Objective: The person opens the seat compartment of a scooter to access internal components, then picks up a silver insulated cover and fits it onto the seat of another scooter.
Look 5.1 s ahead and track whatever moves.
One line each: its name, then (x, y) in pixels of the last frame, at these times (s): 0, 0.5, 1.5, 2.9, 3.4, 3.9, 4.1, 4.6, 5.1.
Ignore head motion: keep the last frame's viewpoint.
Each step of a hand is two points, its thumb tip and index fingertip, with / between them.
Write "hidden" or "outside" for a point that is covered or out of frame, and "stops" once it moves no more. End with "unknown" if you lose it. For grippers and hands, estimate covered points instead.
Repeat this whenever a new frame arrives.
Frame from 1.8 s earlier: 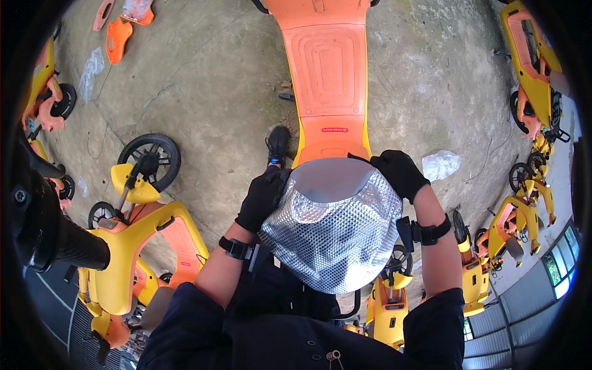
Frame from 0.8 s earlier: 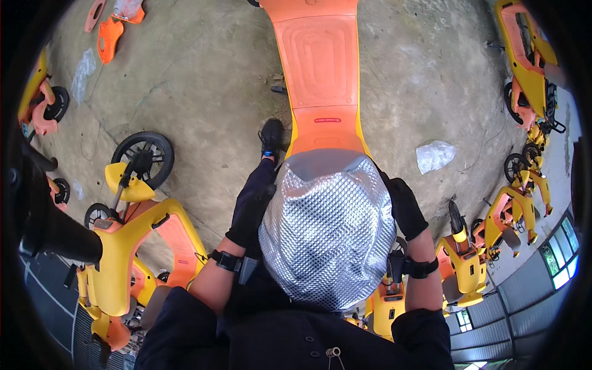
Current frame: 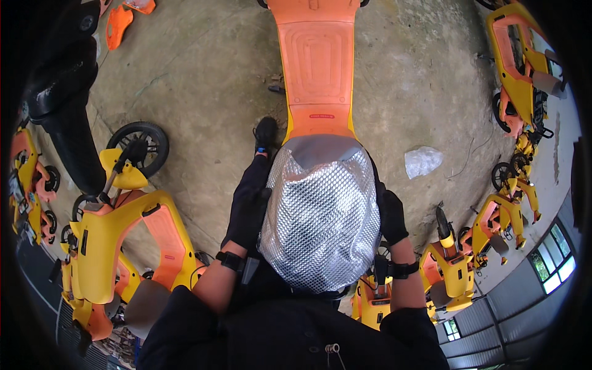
silver insulated seat cover: (320, 215) (320, 204) (321, 196) (321, 204) (317, 199) (314, 189) (317, 185) (314, 187) (311, 194)
left hand: (266, 197)/(265, 179) (269, 189)/(269, 177) (265, 173)/(268, 163) (261, 199)/(265, 185) (263, 224)/(269, 203) (271, 221)/(269, 203) (270, 211)/(270, 197) (272, 214)/(266, 207) (266, 210)/(262, 188)
right hand: (377, 191)/(374, 198) (378, 191)/(375, 197) (383, 182)/(375, 179) (386, 199)/(379, 189) (385, 205)/(367, 198) (377, 209)/(370, 199) (371, 203)/(370, 204) (368, 197)/(368, 197) (362, 176)/(360, 172)

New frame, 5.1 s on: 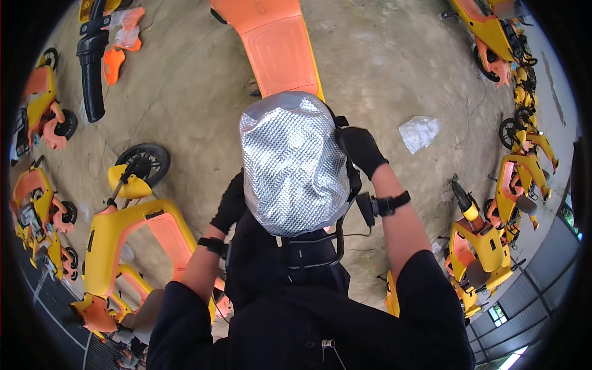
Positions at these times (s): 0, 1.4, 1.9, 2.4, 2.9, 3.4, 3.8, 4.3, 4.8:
silver insulated seat cover: (295, 164) (292, 173) (296, 175) (307, 171) (307, 170) (305, 173) (308, 173) (307, 173) (305, 179)
left hand: (255, 188)/(249, 168) (249, 153)/(245, 151) (240, 140)/(251, 155) (256, 139)/(251, 152) (255, 140)/(259, 151) (254, 146)/(256, 163) (257, 148)/(258, 158) (254, 148)/(256, 157) (251, 153)/(253, 158)
right hand: (340, 134)/(340, 134) (340, 126)/(343, 141) (345, 138)/(347, 139) (355, 138)/(356, 133) (359, 141)/(356, 130) (353, 137)/(355, 133) (354, 137)/(357, 135) (353, 141)/(355, 141) (356, 147)/(357, 145)

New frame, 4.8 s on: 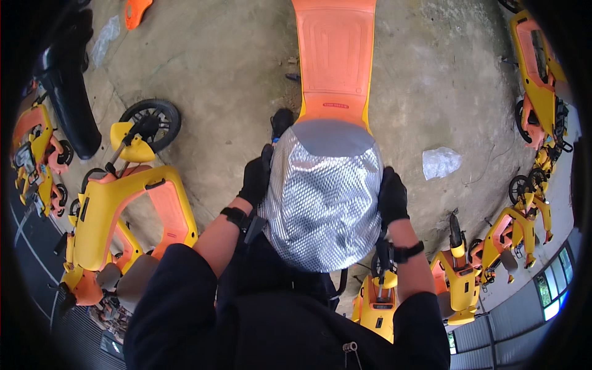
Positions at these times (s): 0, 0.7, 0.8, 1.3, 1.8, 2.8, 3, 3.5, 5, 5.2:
silver insulated seat cover: (323, 194) (324, 192) (324, 191) (322, 196) (317, 188) (326, 177) (326, 185) (328, 176) (322, 172) (326, 175)
left hand: (272, 152)/(272, 154) (275, 157)/(273, 155) (274, 162)/(272, 154) (276, 161)/(278, 161) (263, 168)/(275, 161) (259, 201)/(277, 191) (270, 220)/(279, 199) (276, 208)/(278, 193) (278, 212)/(274, 204) (276, 211)/(276, 206)
right hand: (382, 177)/(384, 174) (383, 170)/(383, 169) (382, 165)/(382, 167) (382, 170)/(382, 176) (383, 170)/(381, 181) (393, 184)/(380, 177) (393, 191)/(382, 186) (377, 198)/(377, 191) (373, 212)/(374, 214) (372, 213)/(373, 214)

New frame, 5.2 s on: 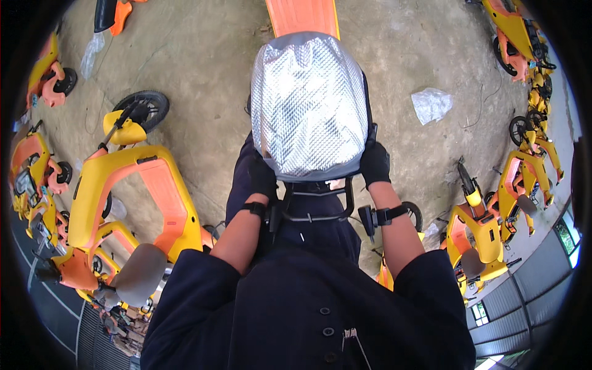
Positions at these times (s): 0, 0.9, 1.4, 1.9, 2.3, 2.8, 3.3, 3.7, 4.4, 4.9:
silver insulated seat cover: (309, 107) (286, 68) outside outside outside outside outside outside outside outside
hinged scooter seat: hidden (287, 109) (292, 11) outside outside (287, 1) (288, 3) (280, 2) (292, 5) (305, 24)
left hand: (265, 155)/(264, 154) (202, 109)/(208, 107) outside outside (295, 1)/outside outside outside outside outside (297, 20)/outside
right hand: (367, 139)/(369, 144) (357, 103)/(370, 77) (371, 10)/(354, 17) (331, 0)/outside outside outside outside outside outside (347, 30)/(355, 18)

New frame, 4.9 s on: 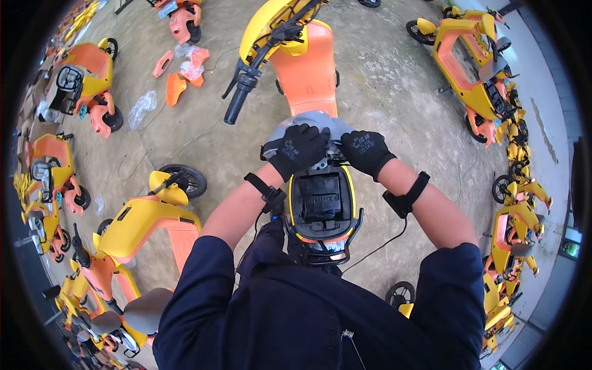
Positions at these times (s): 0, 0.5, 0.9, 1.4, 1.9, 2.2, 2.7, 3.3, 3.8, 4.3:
silver insulated seat cover: (319, 124) (319, 118) (296, 120) (298, 114) (295, 113) (297, 120) stops
hinged scooter seat: (326, 151) (315, 143) (296, 145) (294, 142) (293, 137) (298, 145) stops
left hand: (322, 149)/(327, 133) (296, 140)/(301, 115) (279, 144)/(282, 121) (279, 134)/(288, 115) (281, 119)/(282, 117) (290, 119)/(286, 125) (288, 140)/(282, 128) (277, 149)/(274, 137) (278, 147)/(280, 133) (279, 158)/(276, 155)
right hand: (344, 154)/(349, 146) (326, 154)/(344, 114) (308, 149)/(314, 108) (304, 141)/(313, 109) (298, 140)/(310, 106) (302, 144)/(308, 113) (308, 134)/(308, 108) (310, 132)/(312, 105) (312, 130)/(313, 105) (317, 131)/(316, 105)

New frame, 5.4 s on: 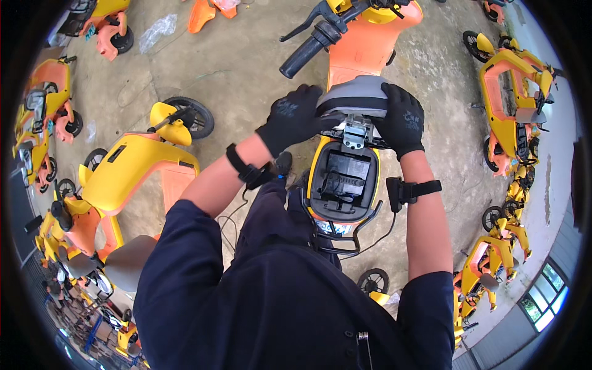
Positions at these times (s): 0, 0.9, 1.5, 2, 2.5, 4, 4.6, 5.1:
silver insulated seat cover: (354, 95) (397, 110) (398, 111) (401, 110) (390, 107) (370, 91) (371, 106) (368, 100)
hinged scooter seat: (352, 120) (372, 128) (378, 129) (375, 126) (373, 124) (351, 110) (357, 120) (359, 120)
left hand: (335, 117)/(319, 108) (404, 128)/(410, 112) (398, 122)/(406, 108) (393, 124)/(405, 105) (358, 108)/(378, 95) (354, 71)/(355, 74) (364, 113)/(352, 102) (373, 144)/(383, 112)
right hand: (372, 114)/(384, 87) (396, 132)/(400, 133) (400, 124)/(398, 121) (395, 142)/(392, 144) (350, 142)/(357, 118) (322, 109)/(317, 112) (316, 115)/(314, 116) (323, 122)/(325, 113)

